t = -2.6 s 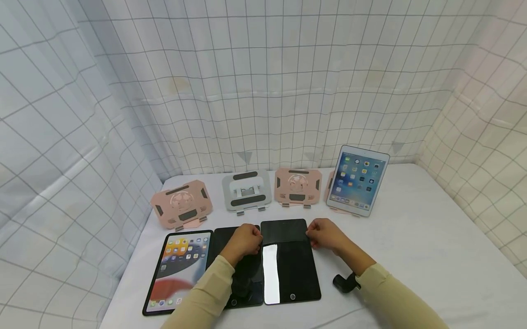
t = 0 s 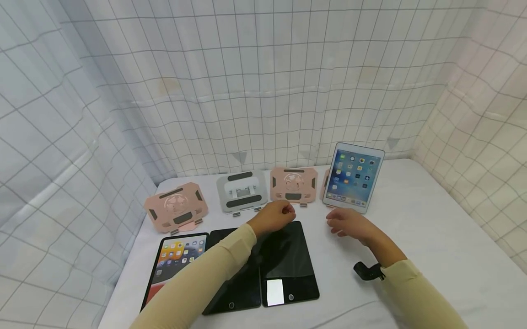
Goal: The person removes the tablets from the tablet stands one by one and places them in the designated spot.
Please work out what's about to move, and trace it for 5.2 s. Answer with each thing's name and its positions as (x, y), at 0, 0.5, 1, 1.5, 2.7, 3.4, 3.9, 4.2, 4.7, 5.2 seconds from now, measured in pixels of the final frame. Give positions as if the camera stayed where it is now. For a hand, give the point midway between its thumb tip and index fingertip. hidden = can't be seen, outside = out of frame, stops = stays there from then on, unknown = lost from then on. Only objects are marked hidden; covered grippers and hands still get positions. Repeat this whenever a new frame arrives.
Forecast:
white tablet with blue screen: (353, 177) (353, 177) (353, 177) (353, 177) (355, 182) (353, 185) (351, 196) (350, 202) (347, 212) (343, 221)
left hand: (286, 215) (304, 192) (321, 168) (325, 157) (325, 160) (323, 164) (320, 174) (319, 180) (314, 191) (310, 198)
right hand: (319, 221) (354, 204) (373, 180) (375, 168) (374, 169) (374, 172) (373, 178) (372, 183) (367, 190) (361, 196)

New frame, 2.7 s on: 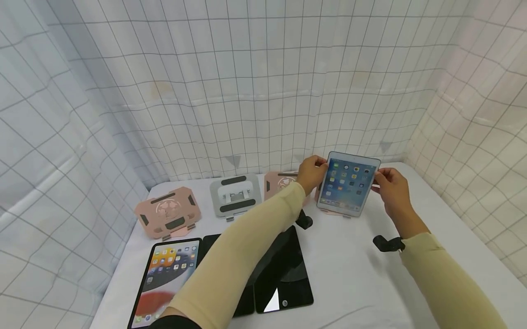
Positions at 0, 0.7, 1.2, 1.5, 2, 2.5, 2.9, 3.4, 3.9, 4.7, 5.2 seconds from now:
white tablet with blue screen: (348, 185) (347, 188) (345, 199) (344, 205) (341, 216) (337, 225) (335, 232) (332, 237) (333, 243) (332, 250) (331, 251)
left hand: (319, 164) (317, 167) (314, 177) (313, 183) (308, 194) (304, 201) (301, 209) (297, 215) (297, 219) (294, 227) (292, 230)
right hand: (367, 172) (367, 175) (366, 181) (365, 186) (360, 193) (355, 199) (350, 204) (346, 208) (343, 212) (337, 220) (336, 223)

